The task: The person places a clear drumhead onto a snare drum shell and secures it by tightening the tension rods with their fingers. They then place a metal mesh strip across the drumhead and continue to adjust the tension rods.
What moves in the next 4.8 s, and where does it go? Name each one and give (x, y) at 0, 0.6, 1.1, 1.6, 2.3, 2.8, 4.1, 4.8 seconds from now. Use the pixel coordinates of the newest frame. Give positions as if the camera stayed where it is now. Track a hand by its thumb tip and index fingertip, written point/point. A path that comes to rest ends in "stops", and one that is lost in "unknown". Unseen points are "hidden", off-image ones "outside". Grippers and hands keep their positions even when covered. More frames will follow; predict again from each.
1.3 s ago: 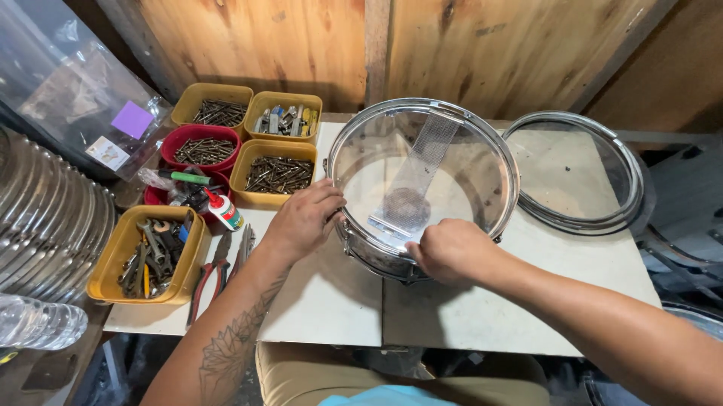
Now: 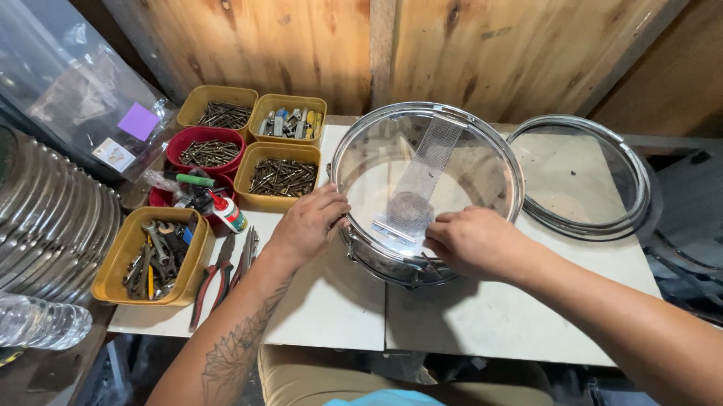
snare drum with clear head and mesh strip: (426, 189) (426, 189) (426, 189) (433, 203) (433, 217) (425, 215) stops
small metal tension rod: hidden hidden hidden hidden (550, 228) (553, 199) hidden hidden
left hand: (351, 221)/(346, 211) (352, 221)/(346, 211) (352, 223)/(348, 214) (394, 271)/(377, 266) (491, 291)/(493, 286) (528, 269)/(502, 263) (398, 227)/(387, 223) (398, 228)/(386, 222)
right hand: (429, 246)/(443, 243) (426, 273)/(440, 267) (429, 272)/(438, 268) (464, 271)/(454, 263) (564, 233)/(551, 221) (563, 203)/(552, 194) (534, 194)/(518, 189) (522, 182)/(540, 199)

